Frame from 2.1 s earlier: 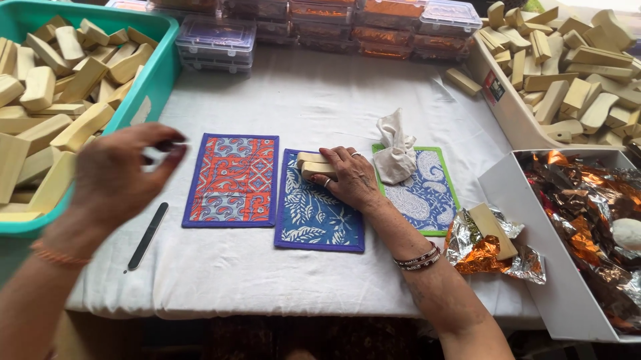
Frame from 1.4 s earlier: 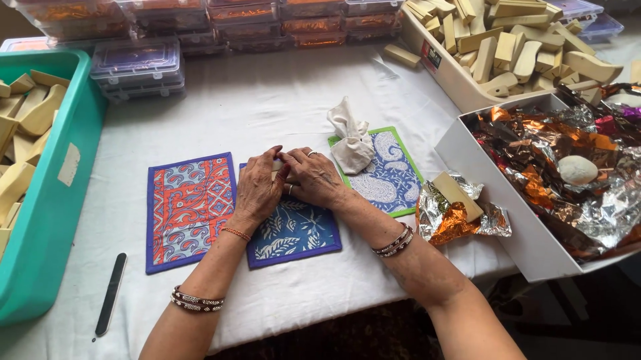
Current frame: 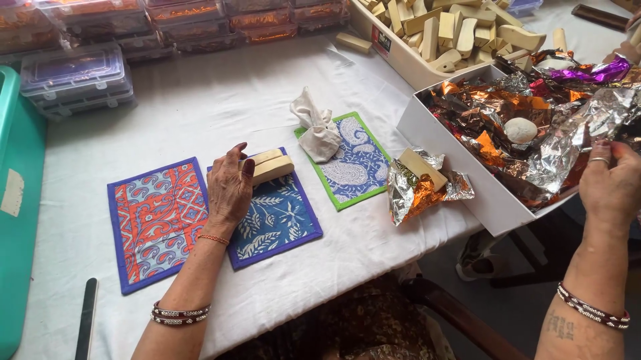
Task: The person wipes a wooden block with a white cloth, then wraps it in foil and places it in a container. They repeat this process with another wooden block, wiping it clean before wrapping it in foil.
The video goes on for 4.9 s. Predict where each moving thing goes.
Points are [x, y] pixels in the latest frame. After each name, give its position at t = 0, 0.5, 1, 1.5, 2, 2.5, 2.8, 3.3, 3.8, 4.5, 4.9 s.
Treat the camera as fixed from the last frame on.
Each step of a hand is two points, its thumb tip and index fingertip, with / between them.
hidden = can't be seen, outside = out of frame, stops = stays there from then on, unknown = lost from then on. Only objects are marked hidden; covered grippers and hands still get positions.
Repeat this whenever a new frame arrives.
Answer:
pair of pale wooden blocks: [266, 167] [268, 166] [265, 166] [246, 178] [256, 167] [259, 165] [251, 168] [302, 104] [274, 146] [277, 141] [273, 128]
orange and silver foil sheet: [591, 130] [555, 100] [509, 60] [215, 113] [159, 110] [186, 112] [191, 118] [244, 135] [245, 150] [242, 150] [235, 145]
crumpled white cloth: [316, 127] [316, 127] [316, 127] [316, 127] [314, 123] [374, 116] [365, 120] stops
left hand: [252, 161]/[245, 147] [252, 159]/[244, 145] [250, 156]/[243, 143] [225, 154]/[232, 139] [193, 152]/[182, 130] [212, 159]/[202, 133] [217, 158]/[211, 133] [255, 175]/[262, 151] [258, 164]/[256, 170] [272, 193]/[259, 176] [276, 186]/[256, 169]

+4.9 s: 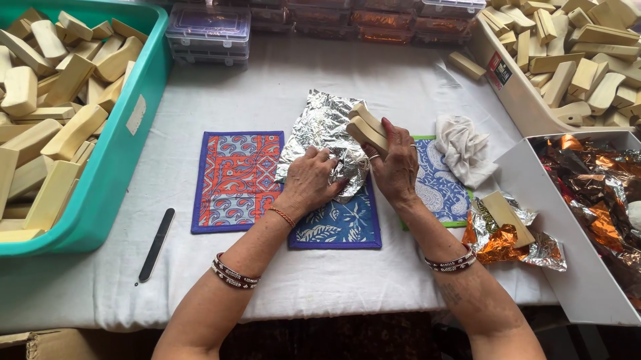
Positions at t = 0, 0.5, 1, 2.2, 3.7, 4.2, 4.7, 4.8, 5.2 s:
pair of pale wooden blocks: [368, 130] [350, 152] [357, 147] [336, 167] [345, 168] [345, 166] [338, 158] [338, 158] hidden
orange and silver foil sheet: [325, 135] [334, 135] [332, 134] [338, 134] [339, 136] [339, 132] [338, 134] [334, 133] [338, 136]
left hand: [350, 185]/[336, 163] [313, 145]/[312, 139] [336, 186]/[334, 170] [320, 137]/[328, 131] [327, 192]/[348, 172] [333, 179]/[333, 170] [325, 168]/[329, 156] [327, 166]/[329, 157] [328, 154]/[323, 158]
right hand: [362, 146]/[384, 120] [350, 168]/[360, 137] [357, 162]/[367, 133] [341, 173]/[338, 144] [351, 162]/[349, 150] [350, 185]/[341, 150] [350, 173]/[345, 150] [350, 170]/[346, 152] [352, 161]/[349, 157]

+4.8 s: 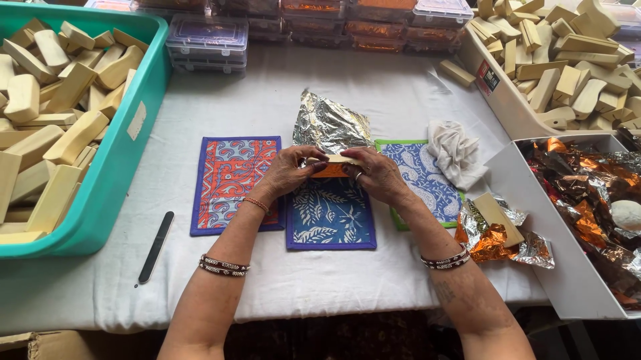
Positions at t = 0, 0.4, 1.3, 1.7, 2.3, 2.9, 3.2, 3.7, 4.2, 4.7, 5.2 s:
orange and silver foil sheet: [332, 135] [336, 138] [337, 144] [338, 138] [337, 144] [331, 154] [329, 156] [332, 154] [331, 161] [334, 158] [336, 164]
left hand: [325, 167]/[327, 158] [326, 156]/[320, 159] [333, 174]/[335, 162] [328, 174]/[335, 158] [323, 170]/[329, 144] [321, 151]/[311, 158] [306, 135]/[294, 134] [324, 180]/[325, 159] [328, 164]/[320, 159] [328, 170]/[327, 154] [323, 166]/[325, 153]
right hand: [348, 171]/[343, 153] [350, 162]/[346, 159] [365, 153]/[367, 153] [344, 178]/[344, 157] [346, 178]/[343, 144] [346, 179]/[341, 155] [346, 177]/[340, 154] [348, 175]/[345, 153] [352, 157]/[350, 157] [367, 147]/[363, 149] [352, 163]/[350, 151]

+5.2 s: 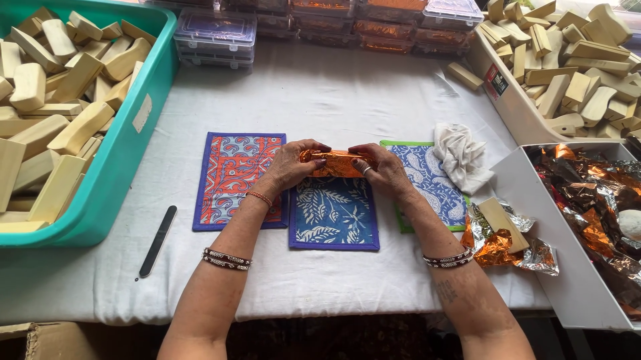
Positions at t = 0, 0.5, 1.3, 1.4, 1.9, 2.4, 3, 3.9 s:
right hand: [354, 162]/[353, 150] [363, 148]/[361, 149] [354, 165]/[351, 151] [354, 163]/[352, 153] [357, 154]/[355, 151] [354, 164]/[351, 151] [361, 155]/[352, 147] [360, 160]/[352, 152]

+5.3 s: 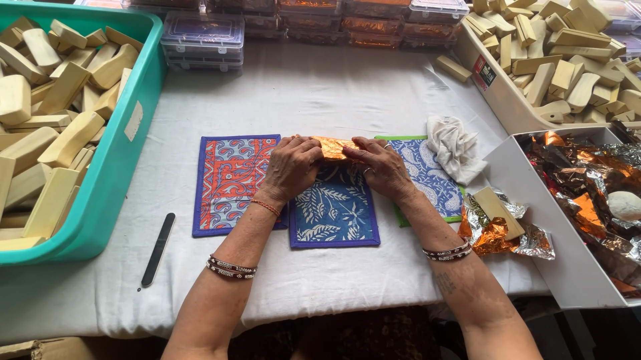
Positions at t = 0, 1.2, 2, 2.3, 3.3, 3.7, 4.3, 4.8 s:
orange and silver foil sheet: [333, 149] [471, 76] [465, 92] [470, 99] [484, 108] stops
left hand: [315, 160]/[319, 154] [342, 180]/[338, 163] [342, 178]/[339, 162] [341, 179]/[338, 163] stops
right hand: [360, 163]/[344, 151] [470, 98]/[480, 87] [472, 103]/[479, 101] [492, 102]/[487, 113] [328, 164]/[327, 152] [440, 278]/[440, 259] unknown

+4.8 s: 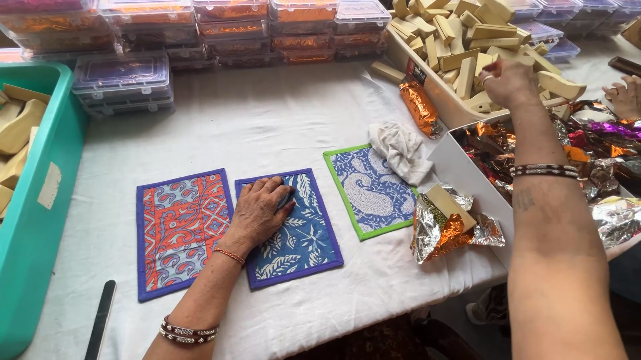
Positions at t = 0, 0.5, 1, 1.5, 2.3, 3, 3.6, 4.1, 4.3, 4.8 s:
bunch of long pale wooden blocks: hidden hidden hidden hidden hidden hidden hidden [497, 69] [502, 57] [499, 49]
right hand: [481, 76]/[486, 73] [475, 106]/[469, 93] [475, 106]/[466, 100] [470, 102]/[484, 95] [479, 108]/[489, 102] [481, 113]/[485, 99] [483, 110]/[484, 99] [512, 55]/[523, 51] [525, 44]/[529, 43] [523, 31]/[519, 34]

